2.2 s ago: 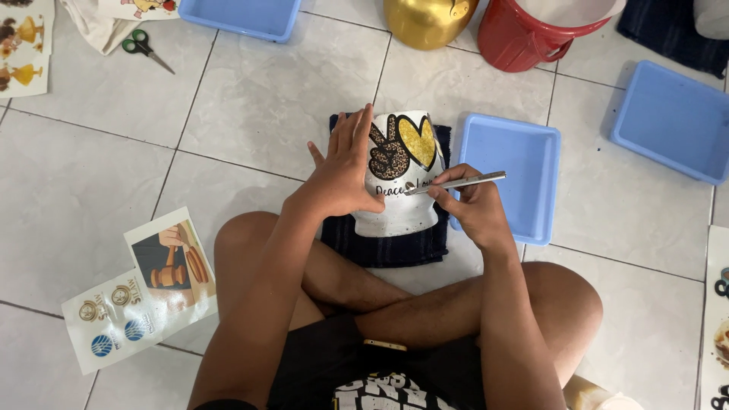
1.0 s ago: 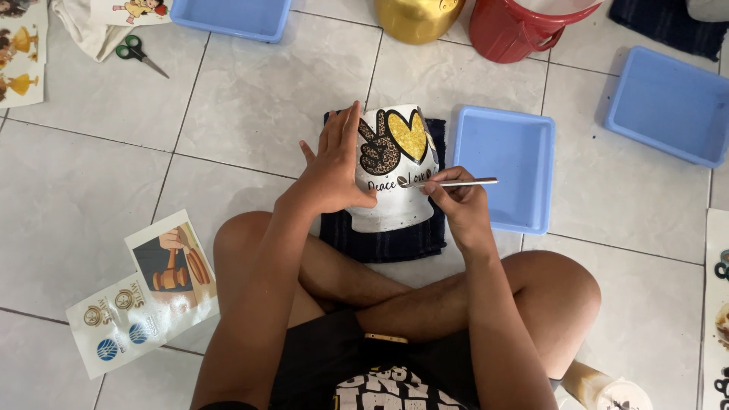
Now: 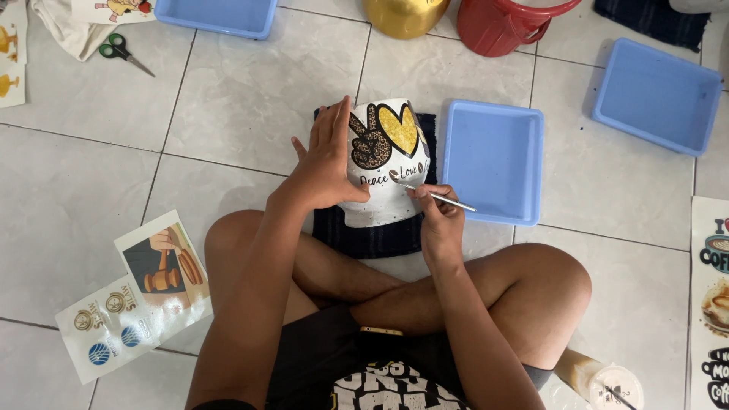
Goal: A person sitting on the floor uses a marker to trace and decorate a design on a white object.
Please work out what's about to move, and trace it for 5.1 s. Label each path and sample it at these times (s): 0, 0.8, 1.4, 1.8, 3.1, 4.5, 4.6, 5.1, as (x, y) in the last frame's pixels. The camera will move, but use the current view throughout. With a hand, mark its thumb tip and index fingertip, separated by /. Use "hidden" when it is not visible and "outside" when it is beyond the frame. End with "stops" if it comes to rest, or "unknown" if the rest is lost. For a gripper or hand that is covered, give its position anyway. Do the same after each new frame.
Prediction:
silver craft knife: (439, 197) (439, 197) (443, 188) (442, 182) (418, 230) (409, 233) stops
right hand: (419, 188)/(420, 191) (421, 189)/(422, 191) (423, 184)/(426, 184) (424, 182)/(427, 179) (406, 212)/(411, 206) (397, 210)/(399, 206) stops

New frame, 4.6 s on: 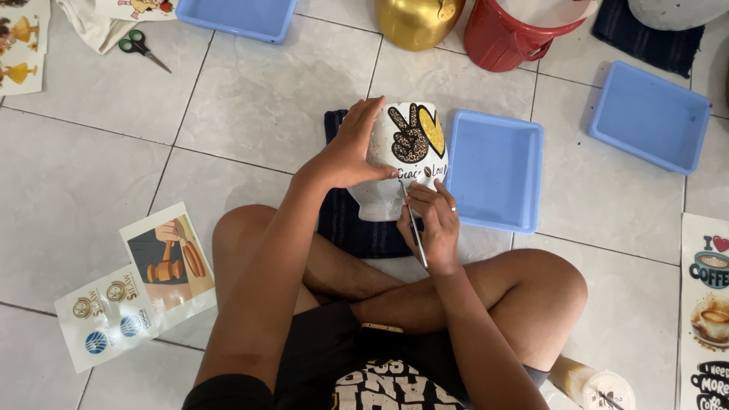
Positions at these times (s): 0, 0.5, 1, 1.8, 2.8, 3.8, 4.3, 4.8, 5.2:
left hand: (393, 172)/(382, 97) (392, 172)/(380, 98) (391, 177)/(378, 101) (387, 174)/(371, 100) (390, 180)/(372, 104) (391, 184)/(365, 110) stops

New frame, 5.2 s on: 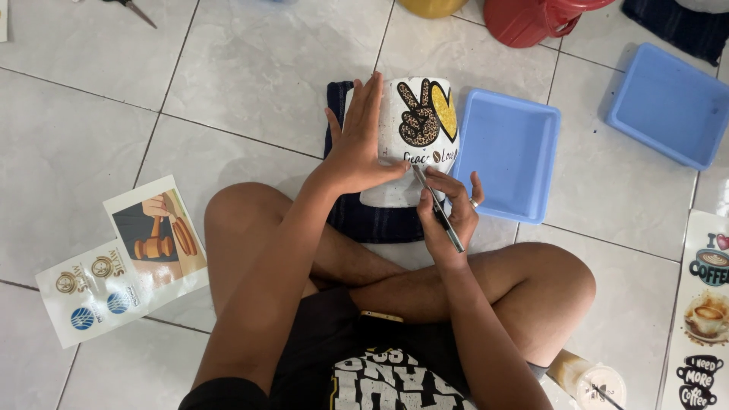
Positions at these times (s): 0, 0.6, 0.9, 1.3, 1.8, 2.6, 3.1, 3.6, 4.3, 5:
left hand: (404, 168)/(378, 80) (412, 172)/(380, 80) (407, 166)/(375, 77) (395, 159)/(377, 78) (391, 152)/(378, 76) (392, 154)/(381, 77) (395, 155)/(382, 79) (394, 155)/(382, 79) (393, 154)/(381, 79) (416, 159)/(380, 83)
right hand: (419, 193)/(428, 186) (426, 193)/(432, 189) (424, 195)/(433, 189) (423, 193)/(431, 187) (425, 192)/(434, 184) (424, 191)/(433, 183) (426, 189)/(431, 181) (425, 188)/(433, 181) (424, 189)/(431, 181) (436, 189)/(441, 185)

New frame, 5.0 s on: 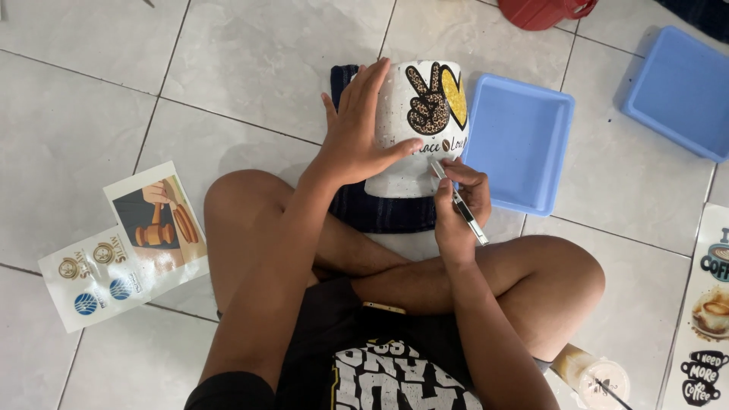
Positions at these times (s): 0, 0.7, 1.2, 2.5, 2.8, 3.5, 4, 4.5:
white pot with peace and heart decal: (411, 129) (411, 128) (411, 128) (403, 132) (406, 129) (404, 126) (401, 124) (395, 120)
silver craft knife: (459, 202) (446, 197) (447, 197) (462, 199) (454, 201) (447, 200) (456, 199) (473, 196)
left hand: (422, 148)/(386, 66) (401, 156)/(383, 67) (401, 155)/(384, 66) (408, 86)/(398, 50) (403, 75)/(410, 58) (384, 72)/(401, 52) (376, 71)/(394, 50) (422, 162)/(431, 138)
right hand: (442, 181)/(448, 177) (425, 179)/(433, 174) (425, 179)/(432, 174) (451, 182)/(456, 176) (442, 180)/(444, 175) (433, 180)/(436, 177) (442, 174)/(442, 173) (461, 173)/(456, 172)

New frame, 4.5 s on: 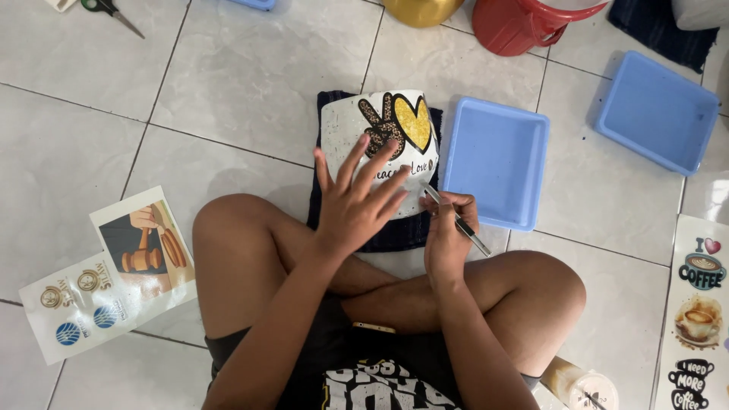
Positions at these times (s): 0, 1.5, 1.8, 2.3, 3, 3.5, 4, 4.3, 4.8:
white pot with peace and heart decal: (378, 151) (376, 151) (378, 154) (374, 154) (374, 149) (380, 147) (384, 147) (388, 144) (407, 145)
silver craft knife: (457, 220) (453, 212) (444, 212) (443, 213) (465, 215) (445, 205) (452, 205) (453, 204) (464, 199)
left hand: (406, 190)/(413, 167) (402, 188)/(407, 197) (399, 186)/(404, 195) (395, 184)/(399, 199) (387, 185)/(401, 193) (406, 182)/(401, 183) (405, 179)/(404, 188) (408, 182)/(406, 188) (403, 191)/(402, 198)
right hand: (444, 199)/(440, 198) (441, 188)/(437, 190) (426, 193)/(430, 193) (426, 191)/(429, 194) (452, 190)/(452, 192) (427, 185)/(429, 184) (437, 184)/(437, 184) (435, 183)/(435, 183) (452, 175)/(450, 178)

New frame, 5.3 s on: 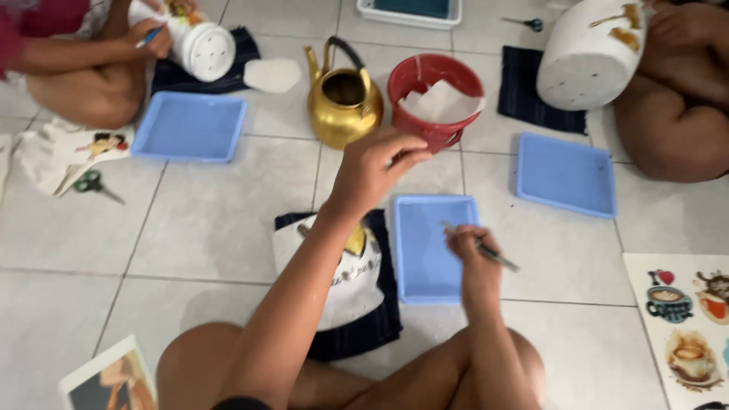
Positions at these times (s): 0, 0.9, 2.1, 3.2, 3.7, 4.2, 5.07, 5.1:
white pot with peace and heart decal: (336, 271) (336, 271) (336, 271) (336, 271) (336, 271) (312, 258) stops
silver craft knife: (483, 247) (445, 236) (432, 249) (430, 289) (433, 271) (417, 261) (421, 255) (422, 253)
thin strip of decal film: hidden (445, 54) (363, 90) (363, 90) (363, 90) (363, 90) hidden hidden
left hand: (428, 152)/(425, 144) (440, 84)/(433, 88) (230, 316)/(228, 298) (159, 347)/(116, 318) (183, 350)/(119, 324) (338, 315)/(280, 239) (341, 306)/(255, 279) (346, 306)/(260, 280)
right hand: (467, 227)/(459, 234) (428, 226)/(425, 226) (419, 244)/(413, 244) (414, 270)/(414, 243) (422, 260)/(420, 249) (406, 252)/(412, 241) (404, 237)/(397, 247) (407, 235)/(399, 245)

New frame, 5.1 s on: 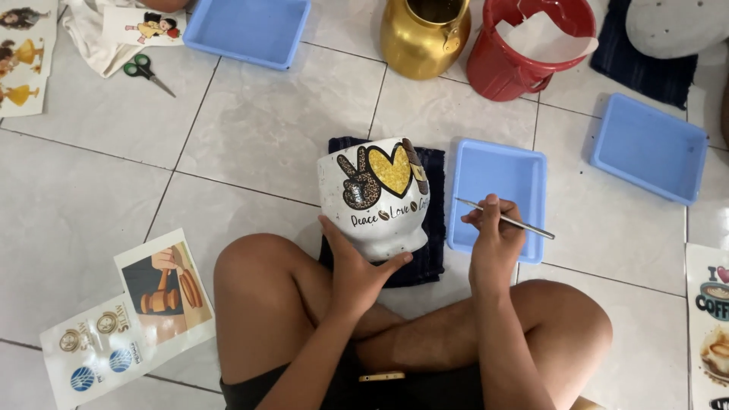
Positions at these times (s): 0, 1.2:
silver craft knife: (507, 219) (433, 236)
left hand: (410, 257)/(322, 214) (408, 250)/(350, 201)
right hand: (495, 196)/(480, 205) (429, 225)/(421, 226)

